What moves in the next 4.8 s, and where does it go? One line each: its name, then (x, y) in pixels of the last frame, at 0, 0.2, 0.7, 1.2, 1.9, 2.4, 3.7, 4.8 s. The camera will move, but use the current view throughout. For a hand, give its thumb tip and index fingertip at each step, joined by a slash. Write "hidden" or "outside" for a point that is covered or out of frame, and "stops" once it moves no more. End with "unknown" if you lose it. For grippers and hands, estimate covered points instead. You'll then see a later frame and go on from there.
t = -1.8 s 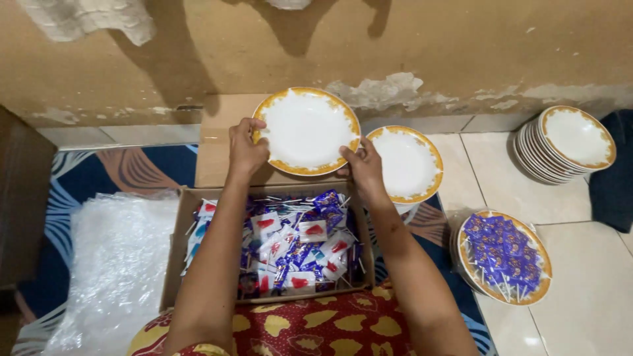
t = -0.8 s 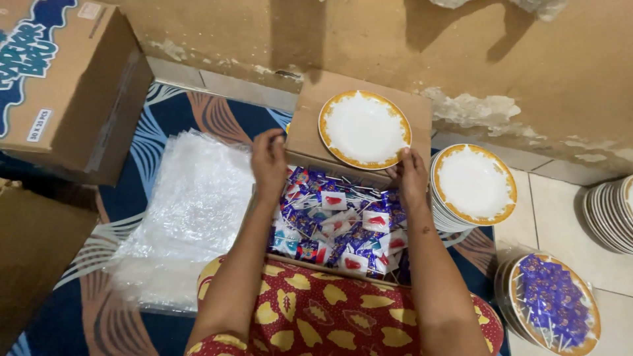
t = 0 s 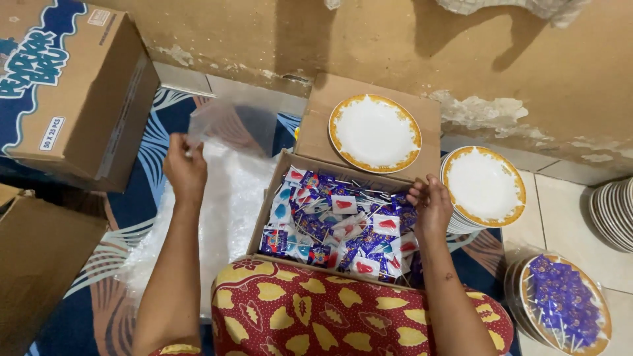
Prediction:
clear plastic bag: (232, 133) (317, 105) (373, 168) (389, 167) (433, 160) (370, 140) (364, 191) (371, 183)
left hand: (198, 144)/(190, 143) (264, 109)/(255, 115) (336, 188)/(333, 188) (367, 220)/(344, 177) (374, 154)/(380, 143) (325, 206)/(320, 187) (318, 189)/(320, 182) (323, 190)/(328, 183)
right hand: (436, 179)/(429, 176) (448, 164)/(441, 155) (407, 249)/(422, 207) (412, 232)/(426, 207) (426, 225)/(418, 220) (403, 213)/(399, 207) (418, 208)/(416, 197) (393, 226)/(407, 209)

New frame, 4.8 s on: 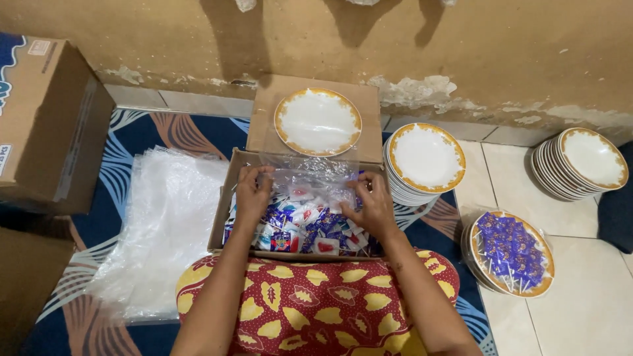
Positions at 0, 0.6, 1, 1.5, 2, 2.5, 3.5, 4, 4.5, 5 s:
white plate with gold rim: (318, 122) (318, 122) (318, 122) (318, 125) (388, 183) (327, 198) (326, 161) (316, 138) (318, 127) (320, 121)
clear plastic bag: (313, 166) (313, 154) (316, 144) (292, 117) (291, 115) (291, 111) (312, 119) (305, 118) (312, 125) (318, 132)
left hand: (269, 178)/(273, 171) (270, 182)/(275, 190) (265, 156)/(270, 144) (257, 148)/(252, 123) (262, 145)/(257, 118) (289, 172)/(280, 132) (282, 167)/(276, 161) (289, 174)/(279, 165) (289, 170)/(287, 166) (273, 172)/(280, 172)
right hand: (339, 203)/(348, 185) (370, 158)/(366, 158) (367, 163)/(371, 156) (337, 143)/(346, 148) (430, 181)/(433, 174) (365, 167)/(371, 150) (363, 172)/(366, 171) (339, 170)/(356, 168) (299, 157)/(305, 159) (303, 161)/(306, 158)

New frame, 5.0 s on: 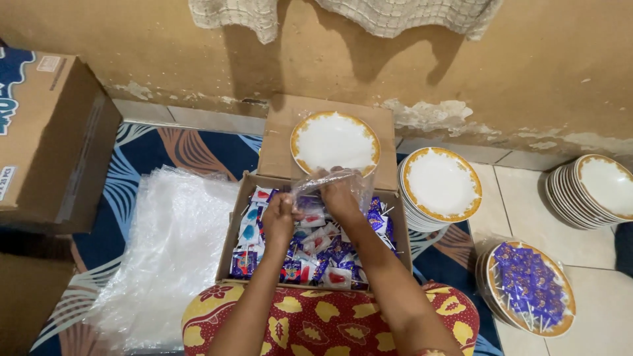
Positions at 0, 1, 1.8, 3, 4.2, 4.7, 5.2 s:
purple-wrapped lollipop: hidden hidden hidden hidden (312, 205) (330, 162) (332, 142)
purple-wrapped lollipop: hidden hidden hidden (369, 203) (365, 198) (345, 164) (350, 153)
left hand: (287, 200)/(294, 199) (302, 173)/(305, 171) (302, 170)/(302, 169) (316, 215)/(320, 211) (287, 227)/(292, 228) (314, 172)/(317, 163) (320, 211)/(325, 209)
right hand: (316, 186)/(318, 182) (379, 172)/(377, 162) (367, 177)/(362, 172) (371, 216)/(361, 213) (384, 216)/(384, 214) (347, 178)/(348, 173) (368, 221)/(364, 216)

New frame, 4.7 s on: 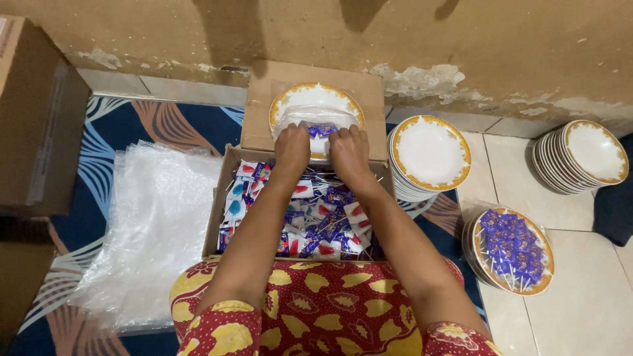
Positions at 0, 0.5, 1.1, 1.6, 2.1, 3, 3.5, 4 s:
purple-wrapped lollipop: (314, 130) (314, 104) stops
purple-wrapped lollipop: (327, 130) (331, 109) stops
purple-wrapped lollipop: hidden hidden hidden hidden (287, 178) (302, 133) (301, 127) (301, 127)
purple-wrapped lollipop: hidden hidden (334, 198) (332, 205) (332, 203) (327, 130) stops
left hand: (298, 141)/(301, 132) (305, 181)/(311, 179) (311, 186)/(313, 182) (301, 194)/(302, 188) (276, 206)/(278, 207) (296, 144)/(297, 142) (273, 168)/(277, 165) (277, 200)/(276, 195)
right hand: (333, 146)/(333, 141) (354, 190)/(350, 185) (343, 210)/(345, 206) (353, 216)/(354, 213) (352, 219)/(351, 216) (340, 147)/(341, 141) (354, 173)/(352, 171) (326, 203)/(324, 200)

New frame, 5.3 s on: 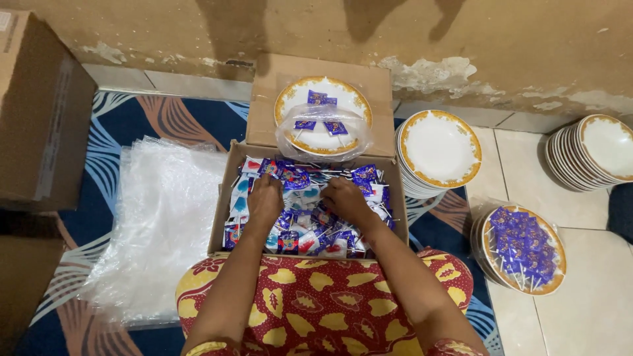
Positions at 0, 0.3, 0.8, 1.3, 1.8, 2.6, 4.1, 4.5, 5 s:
purple-wrapped lollipop: hidden (364, 174) (356, 186) (377, 174) (384, 170) (382, 170) (328, 121) (332, 123) (332, 123)
left hand: (279, 192)/(279, 190) (278, 184)/(278, 175) (282, 190)/(282, 181) (344, 180)/(347, 177) (327, 205)/(338, 194) (319, 200)/(323, 197) (302, 125)/(308, 115) (317, 199)/(321, 196) (338, 228)/(328, 214)
right hand: (324, 200)/(322, 196) (353, 195)/(353, 191) (351, 212)/(353, 209) (378, 193)/(379, 193) (385, 190)/(388, 191) (382, 189)/(385, 191) (334, 126)/(340, 122) (367, 205)/(362, 201) (365, 206)/(365, 203)

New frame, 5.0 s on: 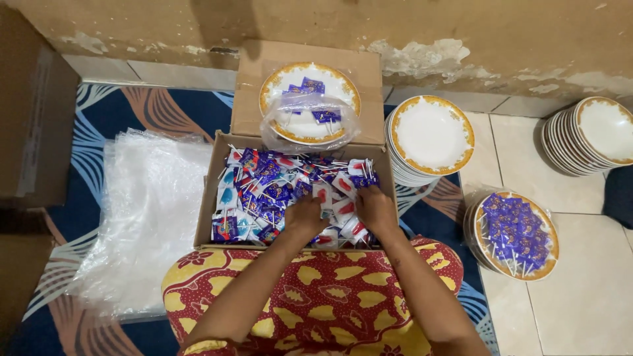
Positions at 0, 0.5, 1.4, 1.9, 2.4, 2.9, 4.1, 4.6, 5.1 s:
purple-wrapped lollipop: hidden hidden (295, 140) (298, 112) (299, 113) (299, 113) (299, 113) hidden hidden
purple-wrapped lollipop: (362, 181) (362, 179) (332, 140) (316, 113) (325, 114) (325, 114) (325, 114) hidden hidden
purple-wrapped lollipop: hidden hidden hidden hidden hidden hidden (268, 169) (300, 116) (301, 111)
purple-wrapped lollipop: hidden hidden hidden hidden hidden (338, 183) (337, 172) (317, 117) (323, 113)
left hand: (329, 221)/(320, 208) (310, 177)/(298, 163) (273, 159)/(272, 160) (289, 118)/(282, 117) (306, 204)/(309, 200) (306, 211)/(306, 207) (266, 208)/(270, 207) (287, 126)/(289, 120) (281, 171)/(293, 169)
right hand: (357, 198)/(357, 195) (355, 193)/(353, 187) (342, 163)/(339, 161) (324, 113)/(322, 108) (341, 215)/(335, 209) (342, 198)/(345, 196) (353, 190)/(354, 188) (330, 127)/(329, 122) (357, 170)/(357, 164)

